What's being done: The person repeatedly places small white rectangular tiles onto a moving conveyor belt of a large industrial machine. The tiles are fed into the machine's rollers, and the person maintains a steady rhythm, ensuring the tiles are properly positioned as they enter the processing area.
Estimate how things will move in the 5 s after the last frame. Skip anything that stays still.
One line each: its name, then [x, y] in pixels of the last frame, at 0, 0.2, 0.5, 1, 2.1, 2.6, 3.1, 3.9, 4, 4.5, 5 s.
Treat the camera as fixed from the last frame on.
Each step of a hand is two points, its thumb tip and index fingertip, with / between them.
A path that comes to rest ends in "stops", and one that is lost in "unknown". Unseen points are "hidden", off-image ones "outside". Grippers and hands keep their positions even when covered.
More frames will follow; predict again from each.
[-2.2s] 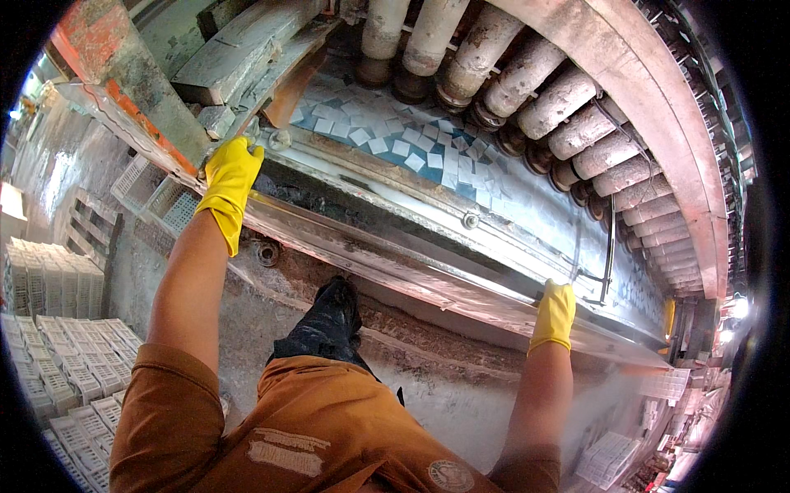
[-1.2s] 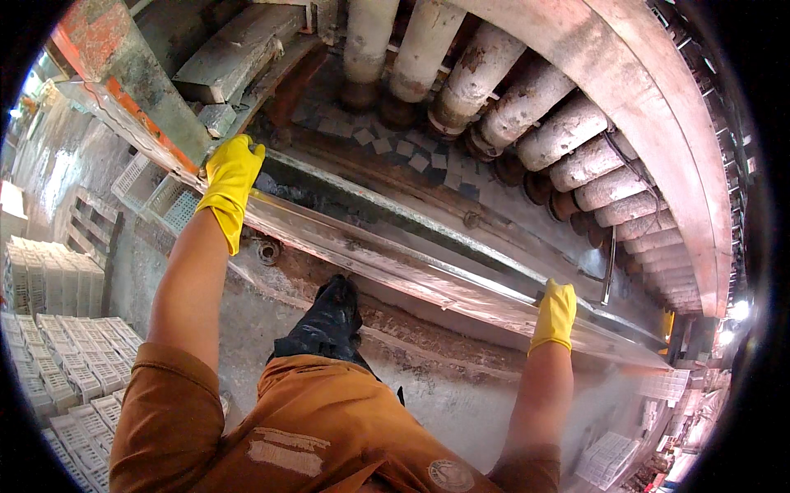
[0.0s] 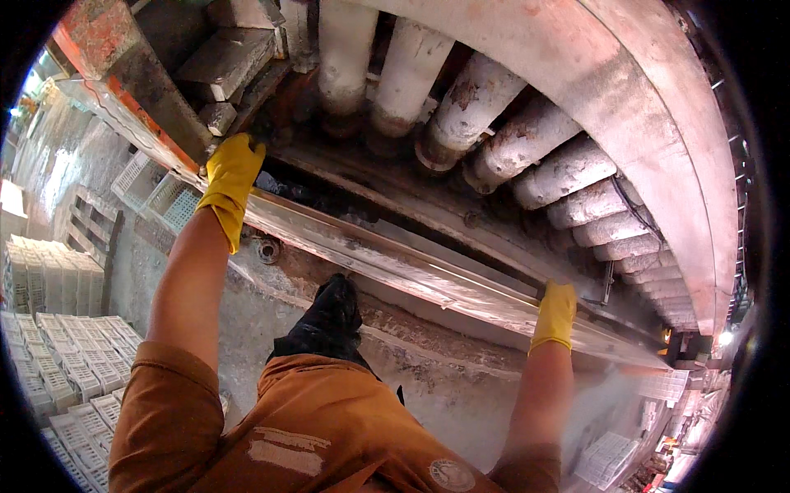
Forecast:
left hand: [262, 144]/[247, 143] [259, 146]/[245, 145] [260, 144]/[246, 143] [257, 145]/[243, 142] [258, 147]/[243, 142] [255, 146]/[242, 144] [254, 141]/[241, 140] [261, 139]/[252, 139] [263, 141]/[253, 140] [286, 154]/[270, 148] [306, 165]/[293, 157]
right hand: [553, 280]/[555, 290] [553, 277]/[553, 288] [553, 278]/[555, 287] [550, 276]/[549, 291] [541, 287]/[546, 288] [547, 275]/[549, 289] [551, 272]/[551, 288] [551, 263]/[560, 271] [552, 262]/[561, 269] [560, 272]/[566, 280] [538, 255]/[545, 263]

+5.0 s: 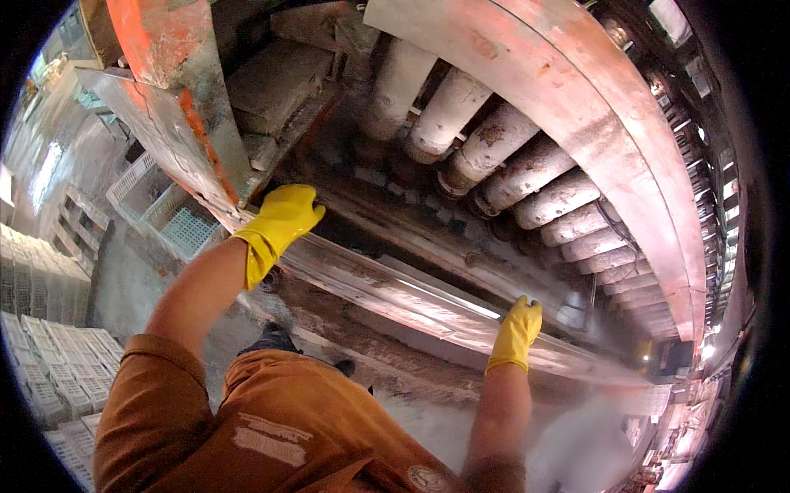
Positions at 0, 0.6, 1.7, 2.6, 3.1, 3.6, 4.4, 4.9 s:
small white square tile: hidden hidden hidden hidden hidden hidden [334, 257] [231, 266]
left hand: [321, 207]/[308, 198] [336, 216]/[328, 198] [342, 196]/[341, 182] [351, 169]/[352, 164] [348, 169]/[354, 158] [356, 166]/[354, 159] [326, 246]/[325, 250] [223, 275]/[230, 271]
right hand: [525, 295]/[530, 301] [514, 284]/[523, 294] [500, 295]/[512, 306] [484, 303]/[500, 311] [480, 301]/[497, 311] [480, 297]/[496, 308] [505, 296]/[520, 303] [523, 288]/[528, 294]

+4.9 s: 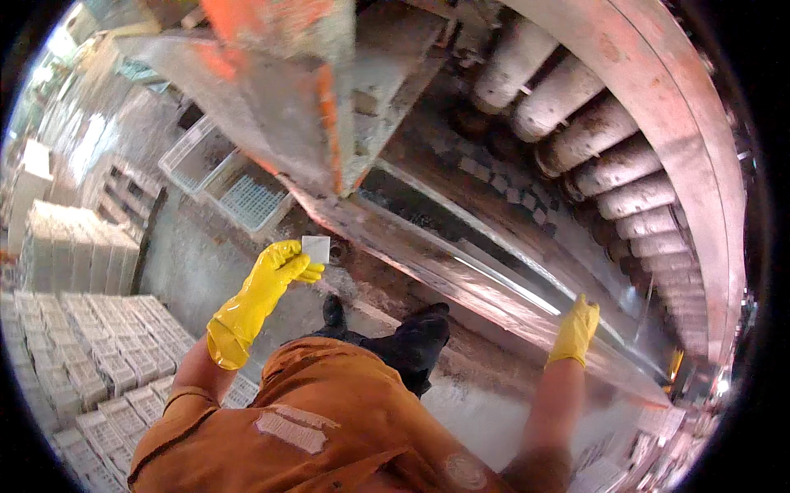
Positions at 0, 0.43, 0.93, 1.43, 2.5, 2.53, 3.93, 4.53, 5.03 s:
small white square tile: [316, 249] [249, 197] hidden hidden hidden hidden hidden hidden hidden
small white square tile: hidden hidden hidden hidden [415, 149] [413, 150] [395, 138] hidden hidden
left hand: [307, 258]/[314, 254] [251, 223]/[249, 213] [350, 242]/[358, 215] [404, 226]/[399, 199] [409, 158]/[404, 145] [409, 158]/[404, 146] [394, 164]/[393, 148] [382, 159]/[384, 135] [384, 161]/[389, 139]
right hand: [585, 294]/[586, 300] [595, 301]/[593, 305] [584, 295]/[588, 303] [581, 286]/[584, 297] [557, 299]/[567, 311] stops

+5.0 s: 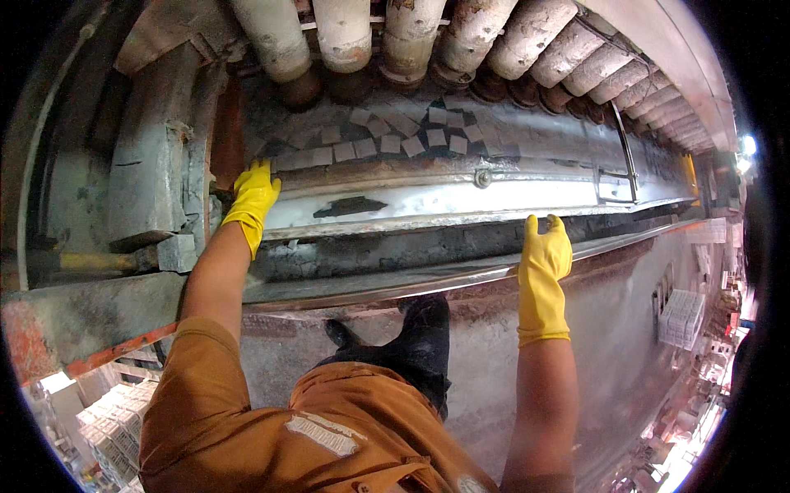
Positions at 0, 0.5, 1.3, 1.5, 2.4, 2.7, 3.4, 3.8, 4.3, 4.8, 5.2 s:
left hand: [276, 183]/[266, 159] [288, 198]/[284, 163] [310, 281]/[303, 254] [285, 288]/[275, 259] [298, 276]/[292, 239] [304, 283]/[298, 243] [310, 288]/[302, 248] [314, 287]/[303, 246] [310, 288]/[301, 247] [309, 286]/[293, 237] [308, 189]/[288, 160]
right hand: [533, 216]/[554, 218] [536, 214]/[555, 216] [544, 198]/[562, 200] [545, 188]/[562, 192] [547, 190]/[559, 200] [545, 208]/[553, 210] [545, 228]/[550, 222] [545, 225]/[552, 224] [542, 230]/[548, 224] [542, 210]/[554, 217] [542, 200]/[560, 203]

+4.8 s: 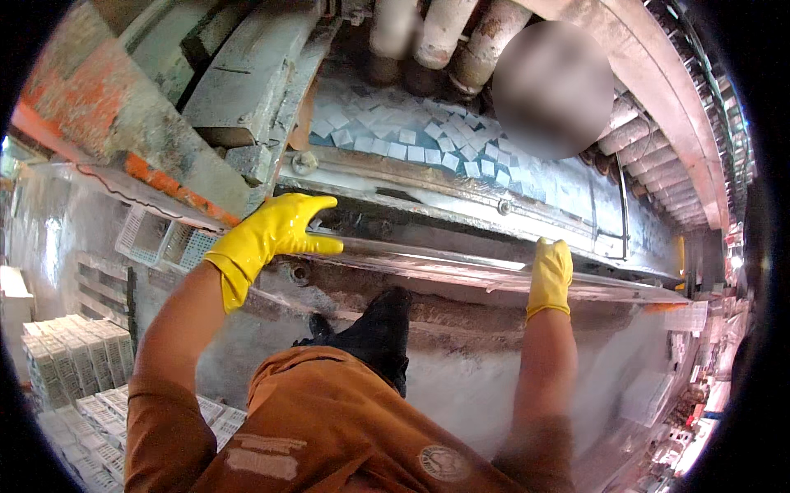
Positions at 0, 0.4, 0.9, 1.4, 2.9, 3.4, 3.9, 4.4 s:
left hand: [336, 241]/[333, 198] [347, 174]/[336, 144] [343, 165]/[330, 135] [336, 175]/[334, 142] [323, 233]/[312, 211] [328, 243]/[320, 218] [373, 187]/[371, 161] [318, 149]/[324, 129]
right hand: [545, 239]/[553, 250] [546, 229]/[561, 237] [541, 232]/[557, 241] [541, 235]/[557, 243] [554, 211]/[560, 224] [555, 229]/[557, 241] [551, 231]/[560, 242] [543, 240]/[558, 249]

